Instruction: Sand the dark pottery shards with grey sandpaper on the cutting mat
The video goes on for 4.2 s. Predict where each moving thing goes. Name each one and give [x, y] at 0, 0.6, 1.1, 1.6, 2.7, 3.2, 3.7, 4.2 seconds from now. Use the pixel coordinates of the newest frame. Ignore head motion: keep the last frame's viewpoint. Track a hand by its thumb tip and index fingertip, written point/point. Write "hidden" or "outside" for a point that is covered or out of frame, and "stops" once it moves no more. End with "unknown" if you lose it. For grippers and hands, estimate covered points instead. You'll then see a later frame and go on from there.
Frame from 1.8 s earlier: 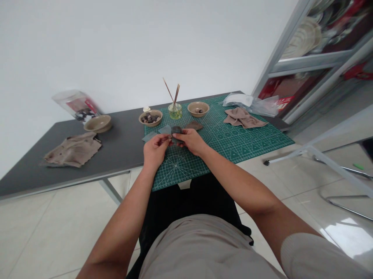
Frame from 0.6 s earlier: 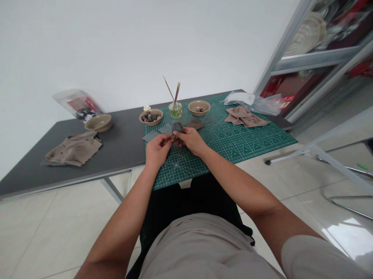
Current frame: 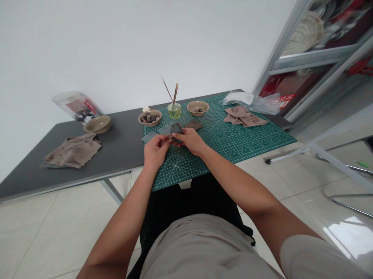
left hand: [171, 140]/[171, 139] [169, 140]/[168, 139] [171, 140]/[170, 138] [170, 140]/[171, 138] [169, 138]/[166, 132] [167, 137]/[168, 136] stops

